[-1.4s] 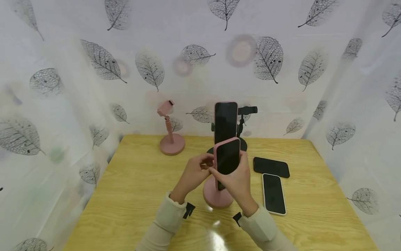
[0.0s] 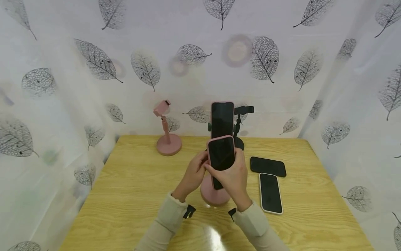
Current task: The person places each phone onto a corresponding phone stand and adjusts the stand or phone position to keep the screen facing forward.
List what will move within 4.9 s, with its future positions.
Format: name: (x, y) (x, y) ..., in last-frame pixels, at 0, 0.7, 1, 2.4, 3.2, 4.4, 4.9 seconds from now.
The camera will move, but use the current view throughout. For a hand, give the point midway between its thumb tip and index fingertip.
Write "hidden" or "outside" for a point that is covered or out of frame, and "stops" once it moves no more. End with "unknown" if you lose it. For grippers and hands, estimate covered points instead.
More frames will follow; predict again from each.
phone in pink case: (222, 161) (225, 159) (225, 159) (223, 159) (222, 159) hidden (188, 142)
pink phone stand: (215, 190) (215, 187) (216, 187) (215, 187) (215, 188) hidden (189, 169)
right hand: (217, 158) (220, 156) (221, 155) (228, 151) (229, 154) (252, 175) (265, 198)

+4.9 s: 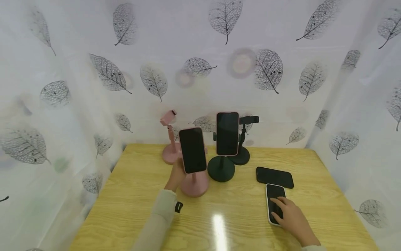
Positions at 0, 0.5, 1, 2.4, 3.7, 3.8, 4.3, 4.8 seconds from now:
phone in pink case: (193, 150) (191, 141) stops
pink phone stand: (194, 177) (193, 168) stops
pink phone stand: (172, 137) (172, 137) (173, 137) (183, 193) (209, 196) (209, 196) (222, 193) (226, 193)
phone in white case: (276, 204) (276, 204) (278, 203) (281, 205) (283, 197) (282, 198) (280, 199) (275, 187)
right hand: (271, 207) (267, 209) (275, 202) (281, 204) (283, 194) (283, 194) (278, 195) (273, 179)

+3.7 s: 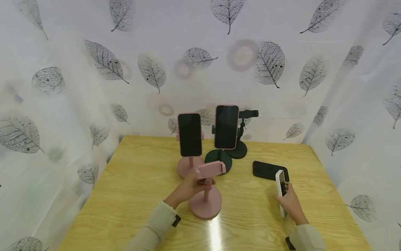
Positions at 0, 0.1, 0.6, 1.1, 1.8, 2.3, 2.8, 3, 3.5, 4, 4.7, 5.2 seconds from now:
pink phone stand: (207, 190) (208, 190) (220, 187) (224, 187) (230, 186) stops
phone in white case: (281, 192) (281, 192) (279, 194) (277, 181) (254, 174) (247, 170) (245, 168) (244, 168) (243, 167) (240, 168) (241, 165) (245, 163)
left hand: (213, 183) (214, 182) (227, 182) (232, 182) (237, 180) (224, 160) (231, 165) stops
right hand: (280, 189) (279, 189) (275, 190) (271, 174) (247, 166) (240, 161) (238, 160) (237, 160) (236, 160) (235, 162) (236, 159) (240, 158)

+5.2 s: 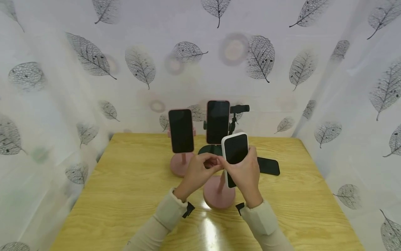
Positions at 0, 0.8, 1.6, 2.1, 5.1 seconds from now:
pink phone stand: (222, 182) (222, 182) (220, 184) (220, 184) (149, 189)
phone in white case: (237, 158) (236, 158) (233, 158) (232, 158) (137, 162)
left hand: (222, 164) (223, 165) (220, 160) (220, 159) (142, 181)
right hand: (232, 153) (231, 152) (238, 155) (238, 156) (258, 163)

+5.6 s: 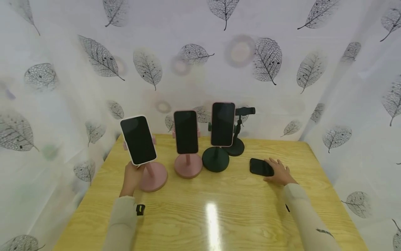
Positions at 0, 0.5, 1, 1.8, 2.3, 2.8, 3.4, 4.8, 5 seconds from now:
pink phone stand: (148, 167) (149, 153) (150, 149) stops
phone in white case: (138, 140) (141, 125) (141, 121) stops
black phone: (265, 168) (266, 170) (270, 184) (275, 196) (277, 197) (278, 198) (289, 198) (286, 192) (288, 189)
black phone stand: (237, 129) (237, 129) (237, 129) (237, 129) (237, 129) (242, 131) (254, 151) (234, 180) (233, 180)
left hand: (144, 161) (146, 145) (148, 144) (204, 174) (239, 134) (245, 130) (257, 150) (239, 178) (238, 179)
right hand: (264, 170) (267, 172) (271, 185) (276, 197) (277, 198) (277, 199) (291, 195) (285, 189) (287, 183)

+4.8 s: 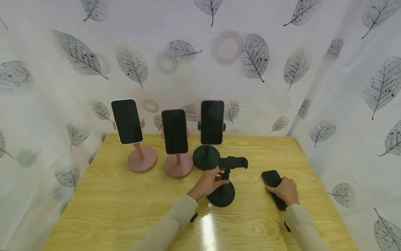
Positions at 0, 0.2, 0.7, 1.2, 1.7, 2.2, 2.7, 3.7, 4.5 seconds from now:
black phone: (276, 188) (277, 185) (276, 183) (271, 176) (270, 176) (268, 171) (255, 169) (226, 169) (223, 168)
black phone stand: (225, 178) (224, 179) (221, 180) (215, 181) (215, 181) (215, 182) (215, 184) (214, 190) (213, 194)
left hand: (230, 177) (228, 177) (224, 179) (219, 181) (220, 166) (220, 165) (221, 182) (217, 182) (214, 181)
right hand: (275, 185) (277, 179) (274, 178) (268, 172) (268, 172) (264, 165) (248, 162) (219, 167) (217, 168)

